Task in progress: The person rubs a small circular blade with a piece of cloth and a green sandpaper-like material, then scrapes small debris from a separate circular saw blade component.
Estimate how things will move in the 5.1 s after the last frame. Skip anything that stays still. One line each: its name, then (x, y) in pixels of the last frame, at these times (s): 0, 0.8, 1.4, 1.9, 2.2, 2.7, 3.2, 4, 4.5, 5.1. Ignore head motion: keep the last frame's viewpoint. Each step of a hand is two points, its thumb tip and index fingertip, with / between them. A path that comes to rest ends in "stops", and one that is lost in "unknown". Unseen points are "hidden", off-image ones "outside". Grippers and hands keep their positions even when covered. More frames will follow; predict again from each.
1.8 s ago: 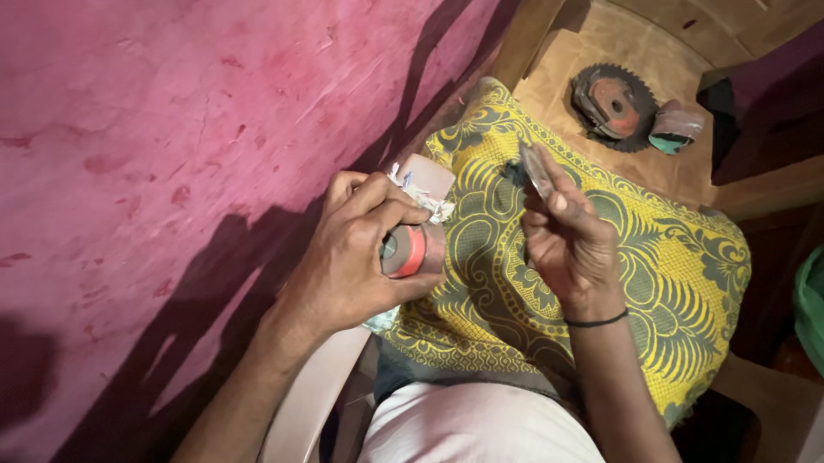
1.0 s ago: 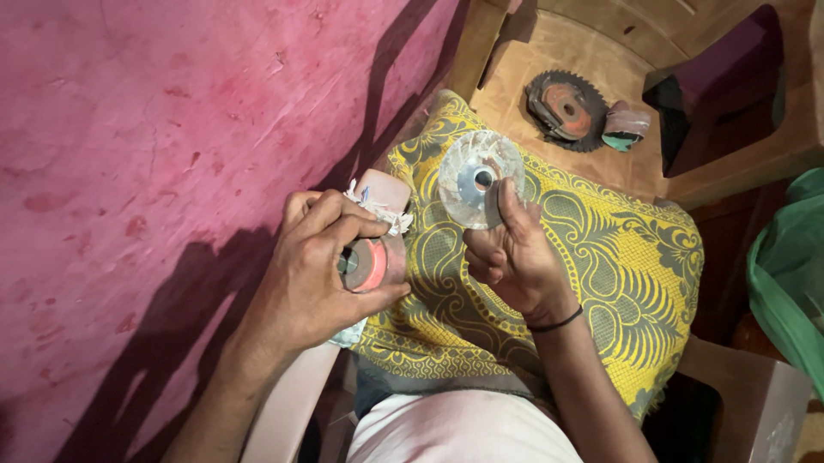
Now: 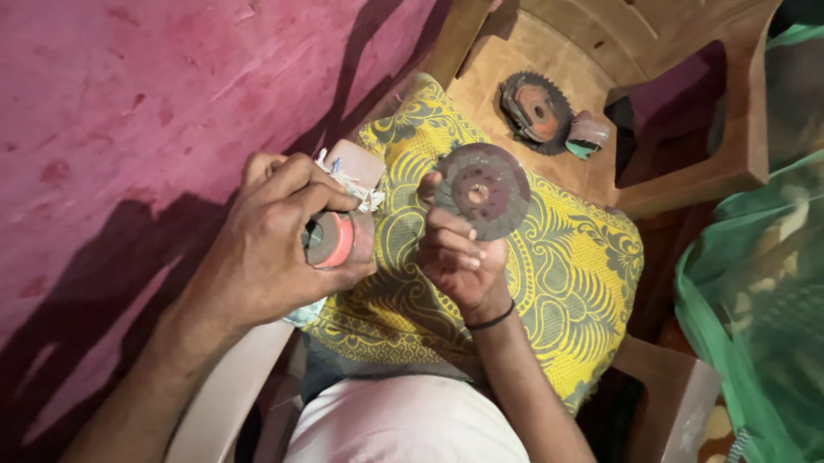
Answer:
small silver circular blade: (480, 193) (444, 194) (423, 199) (420, 206) (422, 208) (418, 188) (420, 198) (428, 209) (424, 196) (427, 203)
left hand: (361, 269)/(351, 208) (368, 270)/(355, 207) (370, 269)/(355, 211) (371, 274)/(353, 208) (376, 274)/(362, 205) (376, 273)/(361, 215) (374, 278)/(362, 217) (380, 271)/(368, 203) (378, 277)/(365, 217) (380, 271)/(366, 205)
right hand: (475, 183)/(438, 176) (435, 208)/(448, 156) (402, 206)/(432, 153) (390, 191)/(424, 152) (393, 178)/(428, 143) (394, 183)/(435, 155) (397, 190)/(436, 162) (398, 178)/(433, 149) stops

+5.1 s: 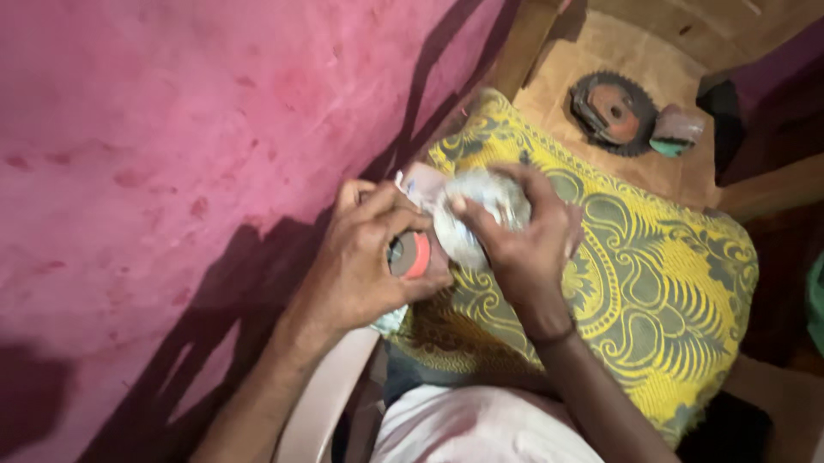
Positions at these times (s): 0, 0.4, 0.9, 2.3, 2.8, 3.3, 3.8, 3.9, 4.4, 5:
small silver circular blade: (482, 217) (485, 226) (478, 209) (478, 216) (481, 223) (473, 199) (483, 226) (475, 205) (483, 227) (484, 224)

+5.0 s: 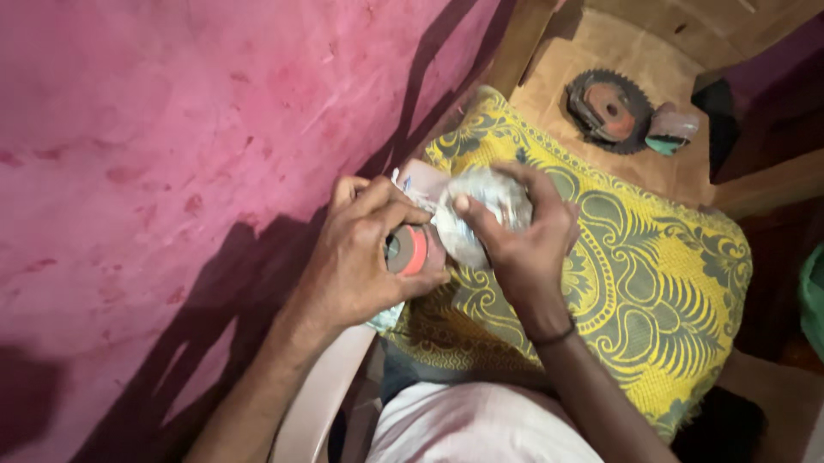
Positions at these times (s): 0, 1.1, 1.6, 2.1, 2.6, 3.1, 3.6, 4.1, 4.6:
small silver circular blade: (483, 216) (475, 206) (480, 219) (469, 201) (471, 218) (464, 212) (464, 205) (468, 221) (463, 196)

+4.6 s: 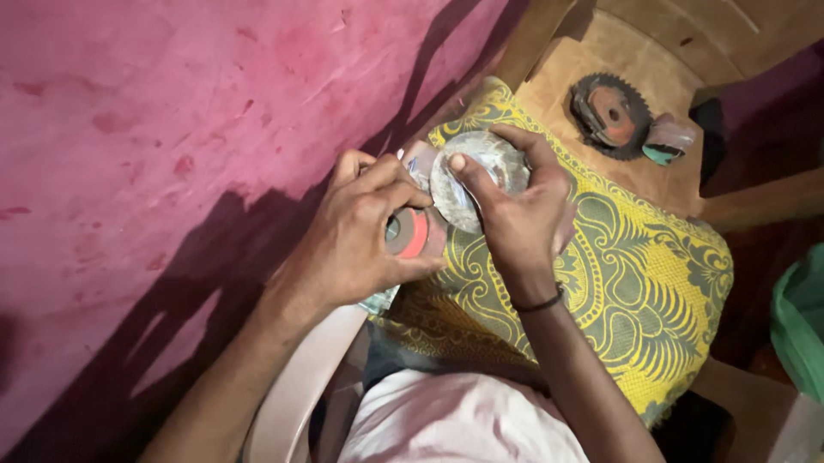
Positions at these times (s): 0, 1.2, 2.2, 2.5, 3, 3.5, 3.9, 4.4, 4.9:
small silver circular blade: (479, 180) (487, 238) (485, 218) (481, 223) (478, 209) (494, 290) stops
green-backed brown sandpaper strip: (566, 230) (566, 230) (566, 230) (566, 230) (566, 230) (566, 230) (551, 228) (532, 211) (494, 248)
right hand: (464, 179)/(498, 157) (463, 213)/(481, 185) (472, 208)/(486, 186) (470, 210)/(488, 184) (471, 195)/(487, 175) (500, 268)/(502, 242) (535, 229)/(557, 208) (509, 229)/(517, 191) (526, 216)/(526, 199)

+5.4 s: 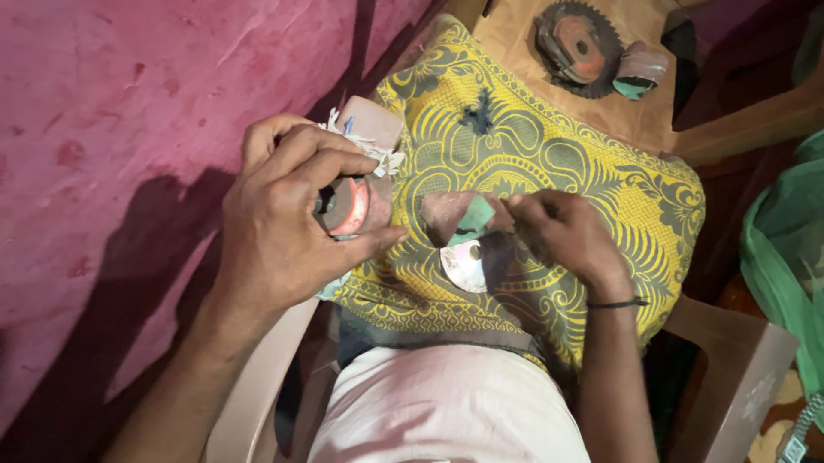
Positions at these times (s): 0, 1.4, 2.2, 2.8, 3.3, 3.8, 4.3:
green-backed brown sandpaper strip: (466, 216) (500, 142) (562, 187) (656, 209) (674, 208) (635, 171) (598, 164)
left hand: (391, 237)/(367, 168) (402, 239)/(370, 174) (526, 236)/(504, 175) (604, 233)/(560, 227) (594, 226)/(547, 224) (546, 175)/(545, 153) (526, 187)/(504, 191)
right hand: (518, 210)/(519, 226) (519, 157)/(500, 181) (530, 208)/(529, 183) (578, 200)/(562, 189) (601, 199)/(578, 187) (591, 148)/(589, 146) (568, 145)/(566, 135)

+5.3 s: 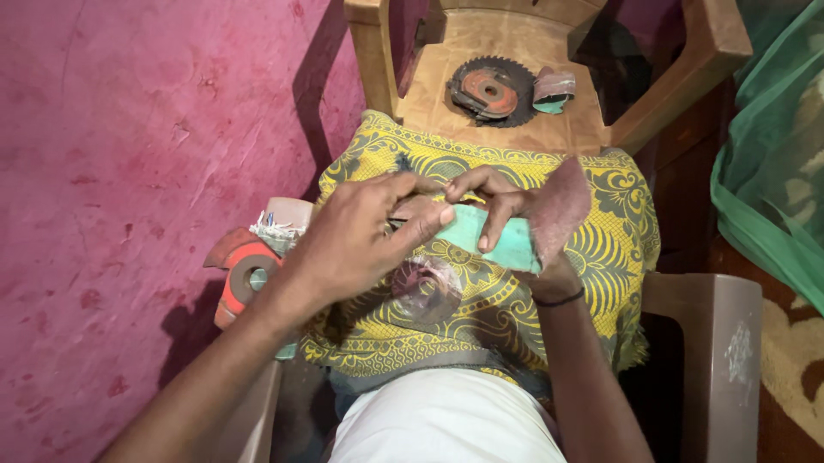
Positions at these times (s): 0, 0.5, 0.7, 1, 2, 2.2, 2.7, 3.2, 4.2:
green-backed brown sandpaper strip: (500, 235) (451, 186) (464, 194) (456, 188) (477, 183) (474, 185) (472, 194) (455, 183) (476, 167)
left hand: (446, 221)/(433, 204) (429, 198)/(409, 170) (420, 210)/(422, 193) (443, 200)/(432, 206) (436, 198)/(425, 194) (442, 204)/(436, 189) (437, 215)/(418, 219) (413, 199)/(420, 192) (418, 176)/(409, 182)
right hand: (493, 274)/(489, 258) (439, 235)/(447, 161) (478, 174)/(477, 169) (489, 178)/(507, 160) (458, 174)/(447, 169) (452, 182)/(445, 176) (445, 191)/(436, 184) (489, 168)/(480, 166) (543, 194)/(562, 164)

